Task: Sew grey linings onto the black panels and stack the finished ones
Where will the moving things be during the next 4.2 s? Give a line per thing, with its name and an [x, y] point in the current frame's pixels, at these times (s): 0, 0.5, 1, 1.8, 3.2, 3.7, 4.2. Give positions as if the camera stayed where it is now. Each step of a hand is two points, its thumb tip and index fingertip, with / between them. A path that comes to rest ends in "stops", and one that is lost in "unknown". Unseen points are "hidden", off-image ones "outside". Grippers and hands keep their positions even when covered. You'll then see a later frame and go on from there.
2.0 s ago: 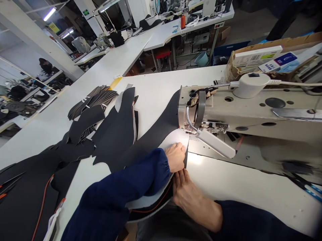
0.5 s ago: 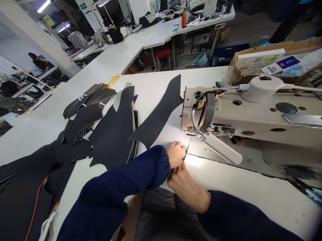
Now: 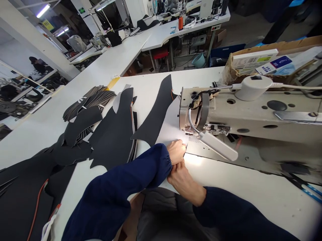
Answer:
black panel with grey lining: [163, 120] [163, 119] [162, 116] [158, 117] [157, 119] [156, 115] [155, 113]
left hand: [181, 153]/[182, 150] [179, 153]/[180, 152] [183, 148]/[182, 147] [184, 149]/[182, 148] [181, 149]/[184, 145] [184, 141]/[184, 139] [187, 142]/[186, 140]
right hand: [174, 171]/[171, 165] [176, 167]/[172, 159] [178, 161]/[174, 155] [181, 158]/[178, 152] [192, 154]/[188, 151] [190, 148]/[185, 144] [190, 148]/[186, 146]

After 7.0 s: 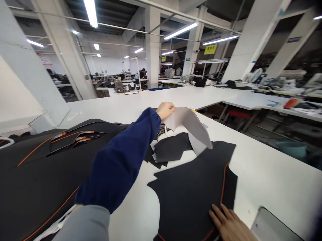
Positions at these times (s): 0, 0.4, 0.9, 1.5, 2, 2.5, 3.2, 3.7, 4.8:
black panel with orange piping: [194, 194] outside outside outside outside outside outside outside [275, 225]
curved grey lining: [189, 124] [222, 234] outside outside outside outside outside outside outside
left hand: [173, 109]/[173, 111] [197, 216]/[197, 201] outside/[260, 237] outside outside outside outside outside outside
right hand: [222, 223]/[210, 208] outside outside outside outside outside outside outside outside

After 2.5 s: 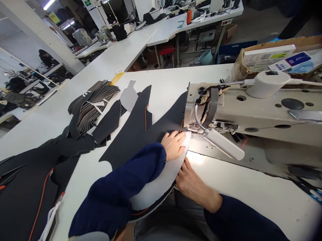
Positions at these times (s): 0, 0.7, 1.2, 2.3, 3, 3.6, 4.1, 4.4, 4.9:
black panel with orange piping: [164, 130] [155, 136] [156, 132] [162, 117] [159, 114] [157, 111] [156, 110] [154, 112] [153, 113]
curved grey lining: [164, 175] [167, 167] [172, 140] [175, 129] [175, 121] [174, 117] [173, 115] [171, 115] [171, 114]
left hand: [185, 147]/[187, 136] [179, 166]/[184, 150] [182, 164]/[184, 152] [182, 155]/[185, 147] [184, 150]/[185, 147] [185, 145]/[187, 143] [182, 147]/[182, 147] [185, 146]/[186, 143] [179, 147]/[184, 143]
right hand: [174, 178]/[172, 172] [171, 203]/[169, 187] [179, 187]/[174, 174] [178, 174]/[175, 164] [181, 165]/[176, 160] [182, 160]/[176, 156] [183, 154]/[179, 149] [186, 151]/[183, 148] [190, 148]/[186, 145]

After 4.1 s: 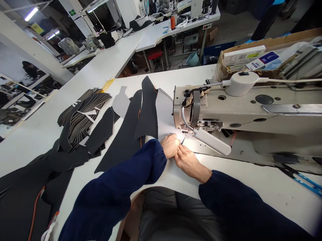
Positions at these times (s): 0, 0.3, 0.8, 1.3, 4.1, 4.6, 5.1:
black panel with orange piping: [148, 114] [146, 115] [145, 116] [144, 118] [139, 132] hidden hidden
curved grey lining: [166, 116] [164, 117] [163, 116] [163, 118] [167, 137] hidden hidden
black panel with orange piping: [125, 137] [125, 137] [125, 137] [125, 137] [125, 137] [116, 167] [96, 176]
left hand: [177, 147]/[177, 147] [179, 146]/[180, 143] [174, 148]/[179, 143] [177, 146]/[180, 143] [178, 174]/[181, 168] [112, 145]/[107, 135] [90, 130]/[88, 126]
right hand: [178, 154]/[174, 150] [181, 151]/[178, 148] [184, 148]/[180, 145] [190, 151]/[184, 148] [185, 149]/[183, 145] unknown

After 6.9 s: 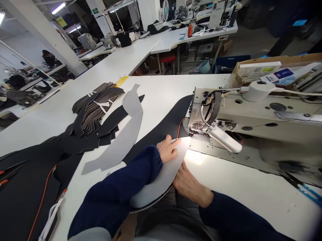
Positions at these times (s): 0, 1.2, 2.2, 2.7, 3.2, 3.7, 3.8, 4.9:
black panel with orange piping: [164, 133] [167, 130] [163, 132] [165, 124] [165, 118] [166, 116] [165, 115] [162, 111]
curved grey lining: [162, 175] [167, 170] [178, 139] [179, 135] [178, 131] [178, 128] [178, 126] [178, 117]
left hand: [175, 150]/[180, 140] [188, 143]/[188, 135] [186, 163]/[187, 146] [187, 154]/[188, 143] [185, 153]/[187, 147] [185, 152]/[186, 148] [185, 151]/[186, 149] [187, 148]/[185, 146]
right hand: [174, 179]/[171, 175] [177, 176]/[174, 171] [180, 187]/[176, 174] [178, 184]/[175, 173] [180, 174]/[177, 167] [181, 169]/[178, 166] [180, 167]/[177, 164] [182, 157]/[179, 152]

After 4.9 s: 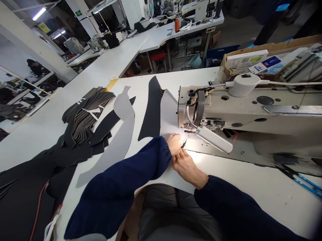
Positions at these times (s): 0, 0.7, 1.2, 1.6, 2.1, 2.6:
black panel with orange piping: [152, 112] [150, 115] [148, 118] [147, 119] [146, 117] [145, 112]
curved grey lining: [170, 117] [167, 117] [165, 117] [164, 117] [165, 115] [165, 110]
left hand: [181, 148]/[179, 146] [175, 149]/[179, 144] [180, 147]/[181, 142] [180, 147]/[181, 145] [181, 145]/[183, 142] [184, 137]/[185, 134]
right hand: [177, 158]/[173, 153] [177, 159]/[173, 151] [182, 154]/[179, 146] [188, 154]/[185, 150] [189, 151]/[186, 146] [190, 151]/[185, 147]

